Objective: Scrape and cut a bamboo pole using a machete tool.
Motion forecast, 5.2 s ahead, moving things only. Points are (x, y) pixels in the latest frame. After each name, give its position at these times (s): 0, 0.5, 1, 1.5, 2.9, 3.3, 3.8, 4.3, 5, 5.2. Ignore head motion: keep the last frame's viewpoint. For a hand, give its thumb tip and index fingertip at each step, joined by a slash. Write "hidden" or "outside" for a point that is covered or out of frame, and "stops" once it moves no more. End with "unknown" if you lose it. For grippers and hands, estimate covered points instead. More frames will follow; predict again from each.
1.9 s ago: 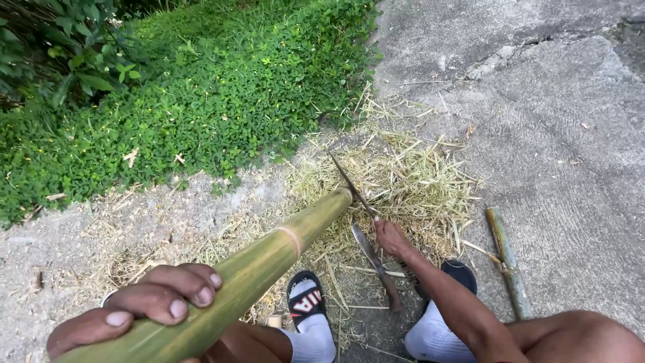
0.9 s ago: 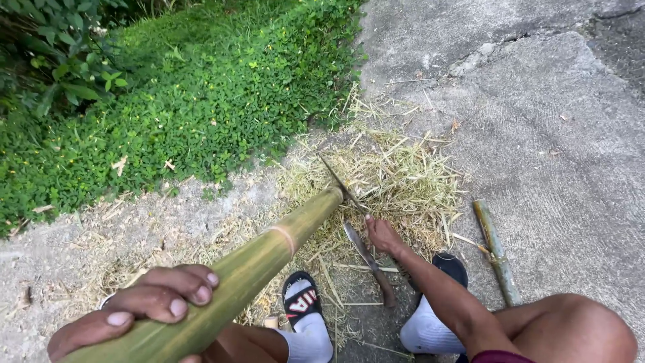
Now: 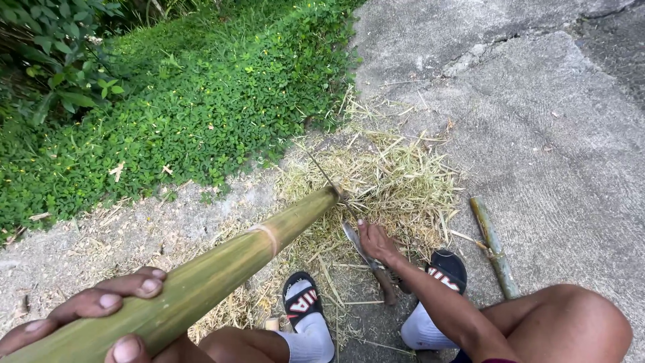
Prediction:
long green bamboo pole: (205, 279) (217, 276) (212, 271) (215, 282) (225, 274) (222, 274) (220, 277) (225, 274) (213, 273) (213, 273)
left hand: (124, 323)/(65, 326) (68, 339)/(60, 315) (118, 330)/(40, 321) (81, 329)/(91, 315) (101, 333)/(126, 316) (105, 340)/(119, 322) (105, 355)/(75, 329) (85, 349)/(103, 323) (73, 331)/(101, 318) (95, 322)/(109, 316)

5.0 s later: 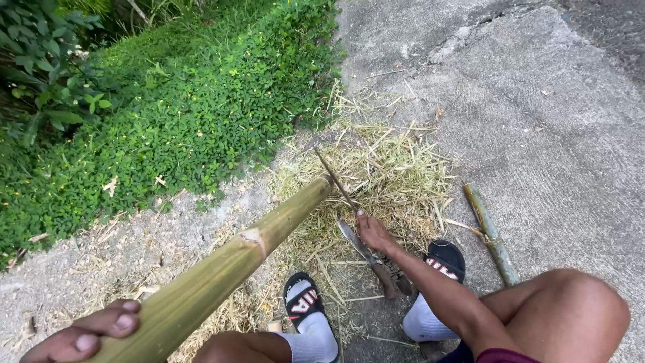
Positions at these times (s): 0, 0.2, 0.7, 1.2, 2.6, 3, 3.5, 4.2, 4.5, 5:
long green bamboo pole: (205, 285) (209, 283) (211, 277) (214, 284) (203, 280) (200, 277) (199, 277) (191, 270) stops
long dark-bladed machete: (340, 187) (332, 183) (333, 188) (339, 188) (340, 187) (326, 189) (337, 184) (332, 179) (340, 182) (337, 184)
left hand: (64, 356)/(92, 340) (93, 341)/(107, 335) (119, 314)/(125, 324) (108, 338)/(117, 333) (57, 348)/(87, 336) (119, 359)/(86, 331) (113, 349)/(50, 349) (79, 338)/(34, 352) (96, 338)/(38, 341) (74, 336)/(23, 354)

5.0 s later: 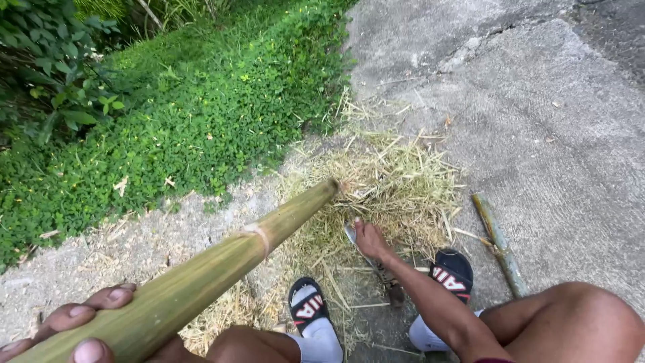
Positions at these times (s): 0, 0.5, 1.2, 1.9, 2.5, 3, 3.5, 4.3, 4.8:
long green bamboo pole: (200, 278) (199, 280) (189, 280) (206, 284) (206, 286) (204, 284) (200, 285) (204, 291) (202, 292)
long dark-bladed machete: (341, 194) (336, 193) (351, 202) (342, 198) (351, 198) (337, 194) (337, 199) (349, 201) (342, 197)
left hand: (86, 334)/(37, 351) (95, 339)/(50, 353) (100, 328)/(93, 316) outside/(69, 331) (94, 354)/(91, 335) outside/(79, 333) (79, 342)/(51, 352) (102, 343)/(84, 353) (95, 355)/outside
right hand: (356, 223)/(359, 242) (361, 227)/(362, 247) (371, 227)/(365, 250) (363, 228)/(365, 248) stops

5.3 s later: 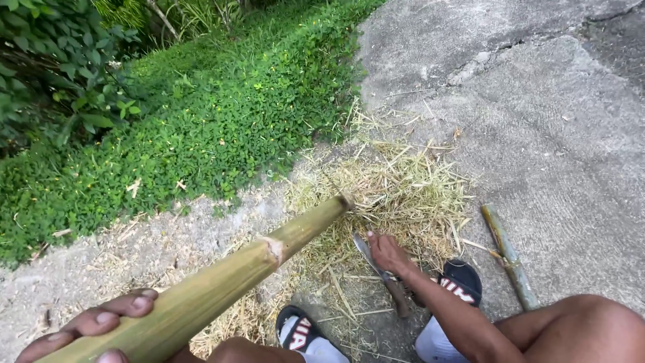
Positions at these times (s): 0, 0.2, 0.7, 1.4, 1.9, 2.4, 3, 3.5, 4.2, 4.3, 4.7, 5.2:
long green bamboo pole: (216, 287) (219, 293) (215, 288) (201, 287) (217, 290) (217, 292) (214, 290) (210, 291) (213, 293) (215, 295) (221, 293) (224, 289)
long dark-bladed machete: (349, 204) (354, 205) (351, 204) (360, 216) (352, 207) (355, 206) (352, 205) (357, 207) (360, 211) (357, 208) (360, 209) (343, 209)
left hand: (110, 340)/(76, 347) (71, 360)/(67, 345) (77, 359)/(77, 337) (129, 326)/(92, 323) (94, 331)/(91, 329) (91, 338)/(90, 336) (98, 340)/(90, 333) (78, 339)/(85, 332) (80, 339)/(83, 329) (86, 344)/(79, 334) (96, 344)/(108, 337) (102, 348)/(114, 327)
right hand: (372, 231)/(376, 251) (374, 229)/(374, 245) (374, 232)/(378, 250) (381, 257)/(385, 250) (380, 244)/(382, 257) (383, 238)/(384, 253) (381, 240)/(382, 253) (383, 241)/(383, 254) (383, 244)/(384, 257) (382, 245)/(383, 255) (383, 240)/(384, 260) (378, 241)/(379, 258)

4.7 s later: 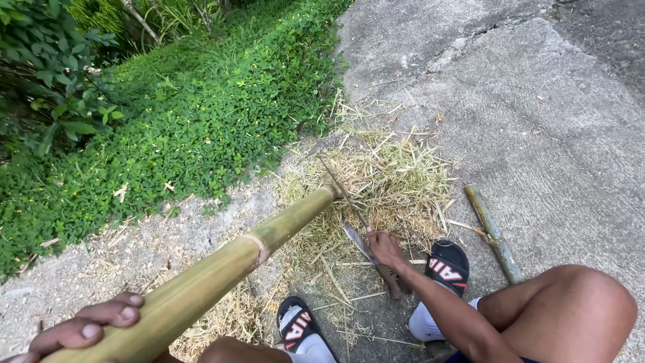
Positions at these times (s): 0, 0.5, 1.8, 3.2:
long dark-bladed machete: (347, 199) (329, 199) (342, 199) (338, 196)

